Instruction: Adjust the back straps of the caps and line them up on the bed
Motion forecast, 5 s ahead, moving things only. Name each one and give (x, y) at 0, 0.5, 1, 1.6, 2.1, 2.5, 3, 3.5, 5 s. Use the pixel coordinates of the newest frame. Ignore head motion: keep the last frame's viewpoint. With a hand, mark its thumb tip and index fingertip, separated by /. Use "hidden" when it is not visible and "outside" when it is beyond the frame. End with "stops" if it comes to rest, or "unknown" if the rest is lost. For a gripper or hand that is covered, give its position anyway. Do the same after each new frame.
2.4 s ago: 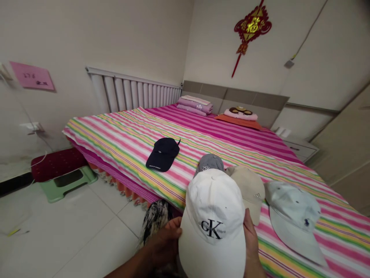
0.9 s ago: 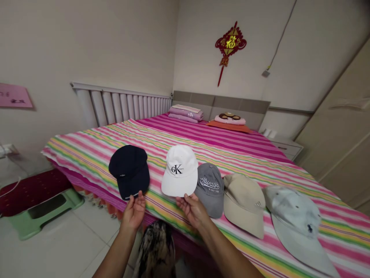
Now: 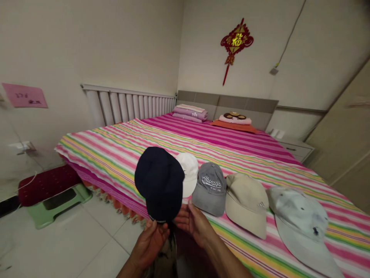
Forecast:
navy cap: (160, 182) (209, 234) (236, 256) outside outside outside outside outside outside
left hand: (160, 220)/(156, 217) (185, 263)/(190, 247) (199, 238)/(201, 225) (208, 223)/(209, 221) (217, 236)/(221, 229) (227, 248)/(227, 239) (228, 245)/(228, 237) (229, 241)/(228, 236) (239, 244)/(233, 230)
right hand: (189, 198)/(179, 206) (232, 236)/(224, 218) (272, 273)/(250, 245) outside/(288, 274) outside outside outside (293, 268)/(277, 262) (255, 247)/(248, 247)

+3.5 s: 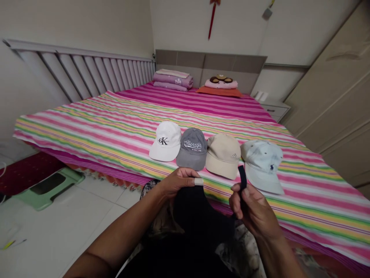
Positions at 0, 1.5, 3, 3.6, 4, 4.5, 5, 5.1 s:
navy cap: (201, 224) (200, 221) (198, 218) (195, 216) stops
right hand: (242, 189)/(232, 188) (216, 181)/(213, 183) (208, 182)/(210, 189) (205, 183)/(208, 190) stops

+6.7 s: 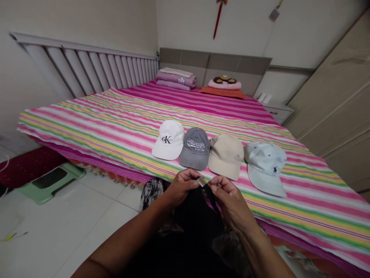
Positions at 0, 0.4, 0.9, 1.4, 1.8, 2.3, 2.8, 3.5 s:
navy cap: (199, 216) (198, 217) (198, 218) (198, 218) (197, 219) (197, 222) (200, 223) (203, 225)
left hand: (199, 183)/(199, 177) (203, 187)/(202, 180) (204, 191)/(204, 182) (203, 185)/(204, 185) (200, 193)/(199, 191) (199, 185)/(199, 186) (206, 199)/(203, 189) (204, 192)/(202, 190)
right hand: (210, 185)/(213, 184) (207, 186)/(210, 196) (207, 189)/(215, 189) (207, 188)/(215, 189) (206, 189)/(206, 192) (208, 191)/(212, 200) (210, 189)/(211, 198) (216, 185)/(215, 191)

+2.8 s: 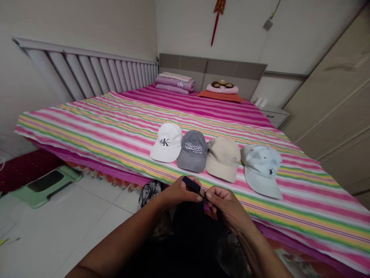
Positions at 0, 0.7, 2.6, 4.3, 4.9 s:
navy cap: (197, 225) (199, 226) hidden (203, 201) (181, 179)
right hand: (206, 191)/(208, 200) (212, 186)/(211, 193) unknown

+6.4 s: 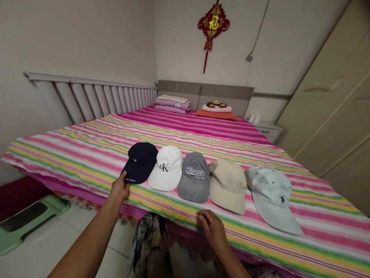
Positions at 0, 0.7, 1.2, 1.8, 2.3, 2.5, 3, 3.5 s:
white CK cap: (166, 168) (166, 168) (168, 169) (171, 168) (175, 170) stops
navy cap: (139, 162) (139, 163) (139, 163) (139, 163) (139, 163) (140, 163) (150, 163) (149, 162)
grey Always cap: (194, 177) (194, 177) (194, 177) (199, 177) (203, 179) stops
beige cap: (228, 185) (229, 183) (235, 187) stops
left hand: (128, 174)/(126, 174) (164, 187)/(164, 187) (166, 187)/(164, 187) (170, 187)/(167, 186) (157, 183)/(156, 189) (134, 180)/(134, 183) (145, 180)/(143, 182) (183, 247)/(184, 249)
right hand: (200, 215)/(197, 217) (232, 204)/(232, 207) (236, 208)/(240, 213) (206, 197)/(207, 201) (210, 205)/(213, 206) (211, 209)/(212, 208) (211, 210)/(211, 209) (208, 224)/(207, 226)

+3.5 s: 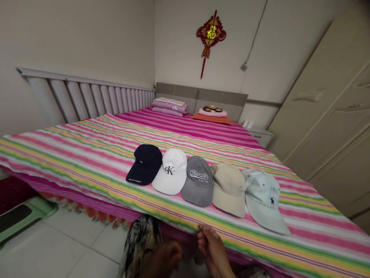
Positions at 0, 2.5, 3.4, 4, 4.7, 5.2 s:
navy cap: (145, 164) (145, 164) (146, 156) (216, 203) (223, 251) (224, 264)
left hand: (176, 248)/(177, 250) (191, 216)/(190, 211) (146, 180)/(144, 177) (189, 225)/(193, 215) (222, 210)/(219, 209) (226, 223)/(224, 223)
right hand: (201, 224)/(200, 226) (270, 219)/(276, 221) (266, 229)/(267, 235) (249, 191)/(244, 183) (243, 216)/(231, 215) (231, 214)/(229, 215)

